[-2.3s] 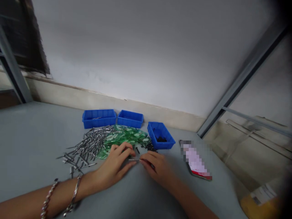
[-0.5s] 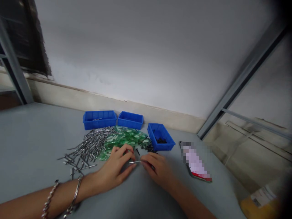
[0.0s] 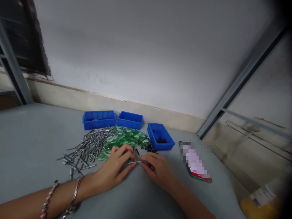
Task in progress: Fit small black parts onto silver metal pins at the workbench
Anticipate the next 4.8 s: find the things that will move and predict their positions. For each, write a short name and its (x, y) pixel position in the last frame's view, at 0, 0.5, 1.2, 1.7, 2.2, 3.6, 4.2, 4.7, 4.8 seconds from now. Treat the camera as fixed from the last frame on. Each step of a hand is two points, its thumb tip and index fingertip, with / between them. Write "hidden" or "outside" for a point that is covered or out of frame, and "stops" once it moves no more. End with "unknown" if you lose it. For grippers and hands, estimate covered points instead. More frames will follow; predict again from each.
silver metal pin: (136, 162) (136, 162) (86, 111) (85, 118) hidden hidden hidden hidden hidden
small black part: (138, 151) (138, 151) (138, 151) (138, 151) (139, 151) (142, 161) stops
left hand: (132, 162)/(135, 162) (133, 163)/(135, 161) (88, 110)/(86, 112) (88, 116)/(86, 117) (89, 117)/(87, 118) (90, 117)/(88, 118) (96, 117)/(94, 113) (131, 167)/(134, 163) (131, 167)/(134, 164)
right hand: (141, 162)/(139, 163) (142, 162)/(139, 163) (145, 159)/(142, 156) (145, 159)/(140, 153) (145, 160)/(139, 151) (144, 159)/(141, 158) (148, 164)/(140, 163) (148, 163)/(139, 161) (148, 163)/(139, 160)

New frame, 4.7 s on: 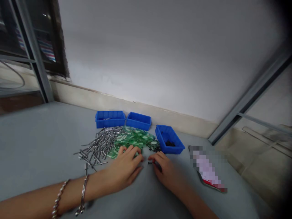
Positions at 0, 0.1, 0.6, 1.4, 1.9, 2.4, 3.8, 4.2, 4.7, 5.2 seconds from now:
small black part: (151, 162) (150, 162) (144, 167) (144, 168) (146, 166) (146, 167) (145, 165) stops
right hand: (157, 164)/(148, 162) (156, 165)/(148, 161) (151, 166)/(147, 169) (148, 168)/(145, 168) (149, 163)/(151, 173) (149, 167)/(149, 170) (148, 166)/(147, 169) (149, 166)/(149, 170) (150, 163)/(149, 171) (149, 166)/(148, 168)

